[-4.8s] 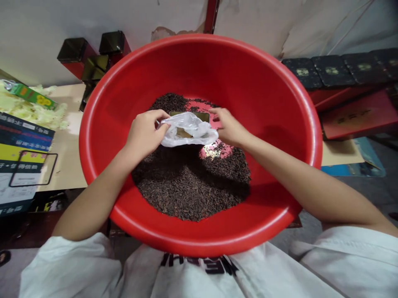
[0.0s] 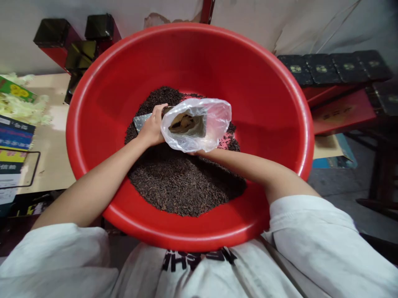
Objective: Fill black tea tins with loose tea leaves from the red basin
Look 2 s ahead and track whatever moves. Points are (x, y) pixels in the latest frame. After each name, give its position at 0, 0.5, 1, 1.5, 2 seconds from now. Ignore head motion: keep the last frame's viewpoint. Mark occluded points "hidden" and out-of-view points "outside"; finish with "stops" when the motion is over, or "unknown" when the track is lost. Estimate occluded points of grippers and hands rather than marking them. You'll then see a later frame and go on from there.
tea tin lined with a clear plastic bag: (190, 124) (186, 118) (187, 119) (188, 120) (174, 117)
handful of loose tea leaves: hidden hidden (183, 182) (204, 157) (175, 117)

